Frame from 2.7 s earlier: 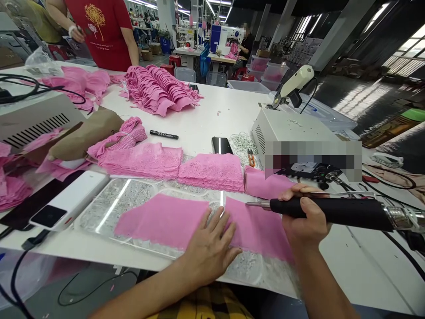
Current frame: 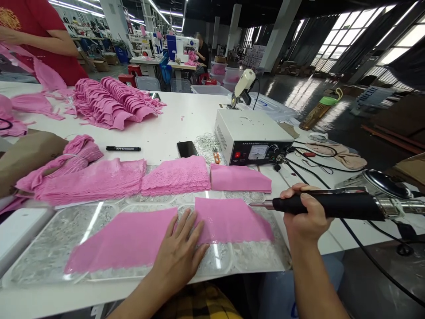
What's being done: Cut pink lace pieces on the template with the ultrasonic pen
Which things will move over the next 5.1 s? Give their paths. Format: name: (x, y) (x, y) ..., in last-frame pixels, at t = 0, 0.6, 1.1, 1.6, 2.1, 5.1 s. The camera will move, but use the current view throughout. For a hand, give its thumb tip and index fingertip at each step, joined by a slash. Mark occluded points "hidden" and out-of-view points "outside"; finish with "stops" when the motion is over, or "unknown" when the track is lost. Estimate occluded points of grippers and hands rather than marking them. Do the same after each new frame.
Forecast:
black ultrasonic pen: (332, 206) (327, 206) (348, 214) (352, 220) (376, 231) (312, 275)
layered pink lace panel: (230, 221) (230, 221) (230, 221) (230, 221) (230, 221) (167, 232)
left hand: (204, 240)/(204, 222) (203, 240)/(203, 223) (202, 239)/(204, 222) (201, 239)/(204, 222) (202, 239)/(204, 221) (127, 223)/(121, 227)
right hand: (301, 196)/(301, 193) (298, 198)/(298, 194) (312, 203)/(312, 199) (315, 208)/(315, 205) (335, 217)/(333, 212) (214, 280)/(213, 269)

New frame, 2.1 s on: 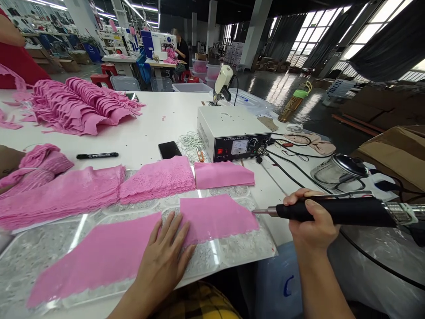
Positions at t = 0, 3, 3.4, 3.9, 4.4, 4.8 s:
black ultrasonic pen: (339, 211) (290, 261) hidden hidden hidden hidden
layered pink lace panel: (215, 218) (145, 246) (133, 241) (120, 259) (115, 262) (113, 261)
layered pink lace panel: (100, 257) (100, 257) (100, 257) (112, 266) (125, 276) (136, 285)
left hand: (188, 241)/(189, 223) (103, 238)/(95, 244) (82, 239)/(73, 245) (49, 291)/(46, 290) (50, 294)/(48, 295) (50, 291)/(49, 293)
right hand: (307, 203)/(306, 198) (202, 282)/(201, 270) (161, 256)/(160, 251) (166, 249)/(168, 242) (163, 263)/(165, 264) (161, 263)/(161, 266)

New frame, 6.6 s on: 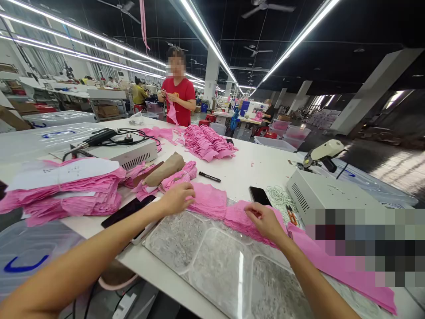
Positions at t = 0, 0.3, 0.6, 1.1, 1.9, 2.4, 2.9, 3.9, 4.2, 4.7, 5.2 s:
sheer pink lace piece: hidden (250, 213) (253, 213) (252, 215) (241, 223) (220, 251) stops
sheer pink lace piece: hidden hidden hidden hidden hidden hidden (258, 217) (264, 199) (326, 220) (311, 307) outside
left hand: (194, 199)/(194, 201) (233, 220)/(233, 214) (234, 216)/(234, 209) (234, 216)/(235, 209) (207, 227)/(211, 231) (210, 228)/(212, 231) (234, 219)/(235, 213) (282, 220)/(268, 216) (293, 230)/(288, 224) (277, 311)/(277, 309) (292, 291)/(290, 291)
right hand: (245, 212)/(242, 213) (252, 225)/(249, 221) (252, 225)/(248, 222) (253, 225)/(249, 222) (267, 244)/(257, 239) (244, 229)/(241, 227) (243, 222)/(239, 222) (276, 195)/(276, 194) (367, 225)/(368, 226) outside outside

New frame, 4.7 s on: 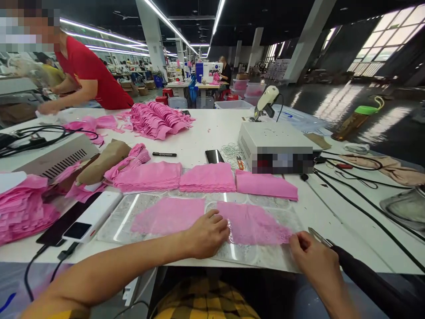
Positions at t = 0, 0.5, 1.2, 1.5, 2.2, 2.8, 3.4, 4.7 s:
plain pink fabric piece: hidden hidden (270, 185) (270, 184) (266, 190) (259, 228) (256, 230) (264, 225)
plain pink fabric piece: hidden hidden (271, 183) (271, 182) (266, 187) (257, 225) (253, 222) (184, 226)
left hand: (223, 238)/(224, 236) (233, 220)/(233, 221) (251, 188)/(249, 182) unknown
right hand: (291, 236)/(294, 245) (295, 228)/(296, 231) (289, 198)/(289, 202) (273, 195)/(270, 196) (282, 205)/(277, 202) (288, 243)/(276, 238) (259, 243)/(256, 233) (207, 207)/(209, 206)

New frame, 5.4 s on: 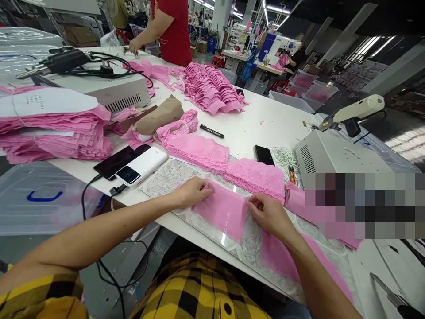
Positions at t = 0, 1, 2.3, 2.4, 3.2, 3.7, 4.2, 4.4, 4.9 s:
black ultrasonic pen: (408, 310) (408, 310) (408, 310) (408, 310) outside outside outside outside outside
plain pink fabric piece: (220, 208) (217, 203) (218, 195) stops
left hand: (212, 191)/(209, 197) (189, 182)/(199, 177) (276, 273)/(297, 258) (292, 278)/(307, 261) (317, 281)/(327, 270) (316, 281)/(329, 272) (316, 282)/(334, 274) (317, 283)/(331, 273) (317, 283)/(328, 271)
right hand: (248, 202)/(248, 206) (249, 223)/(246, 221) (343, 296)/(344, 273) (348, 297)/(349, 275) (351, 307)/(363, 295) outside outside outside outside

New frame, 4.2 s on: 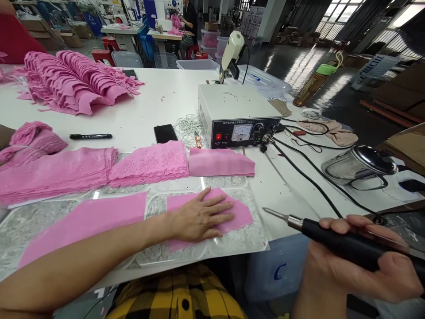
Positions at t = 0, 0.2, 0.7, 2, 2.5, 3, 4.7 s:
black ultrasonic pen: (362, 253) (357, 255) (351, 252) hidden hidden (227, 261) (206, 283)
left hand: (222, 236)/(237, 217) (223, 237)/(236, 217) (223, 237)/(234, 216) (153, 251)/(178, 244) (156, 256)/(177, 254) (158, 256)/(179, 252) (157, 256)/(179, 249)
right hand: (383, 249)/(361, 229) (365, 250)/(346, 236) (344, 240)/(337, 235) unknown

